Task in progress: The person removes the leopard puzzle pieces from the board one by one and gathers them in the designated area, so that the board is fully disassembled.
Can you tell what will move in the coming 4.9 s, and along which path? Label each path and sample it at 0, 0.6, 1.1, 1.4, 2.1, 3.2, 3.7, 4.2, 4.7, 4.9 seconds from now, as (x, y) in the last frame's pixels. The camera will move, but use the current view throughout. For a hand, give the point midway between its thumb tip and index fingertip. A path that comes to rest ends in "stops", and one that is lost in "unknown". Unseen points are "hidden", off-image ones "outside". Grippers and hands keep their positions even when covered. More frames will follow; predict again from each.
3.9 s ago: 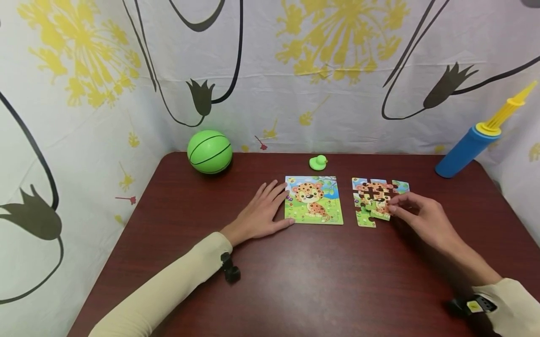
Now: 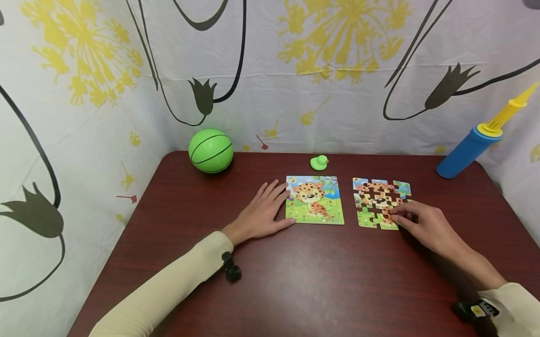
right hand: (396, 216) (390, 211) (374, 210) (362, 210) (344, 211) (339, 212) (339, 213) (338, 213) (340, 207) (347, 204)

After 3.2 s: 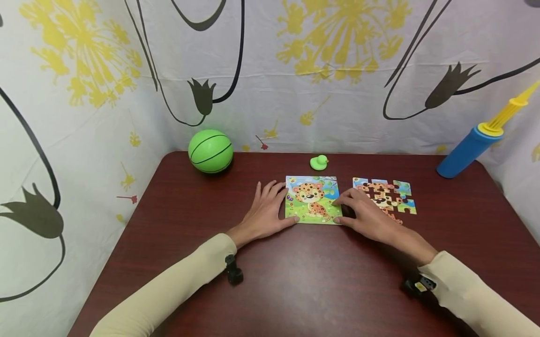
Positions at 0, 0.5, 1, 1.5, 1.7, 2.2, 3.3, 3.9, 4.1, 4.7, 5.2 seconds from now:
green corner puzzle piece: (333, 213) (333, 212) (333, 211) (333, 210) (335, 208) (360, 205) (397, 211) (409, 214) (413, 217) (413, 223) (411, 222)
right hand: (338, 212) (338, 214) (338, 213) (340, 207) (347, 204) (369, 201) (408, 206) (422, 209) (426, 211) (424, 216) (421, 216)

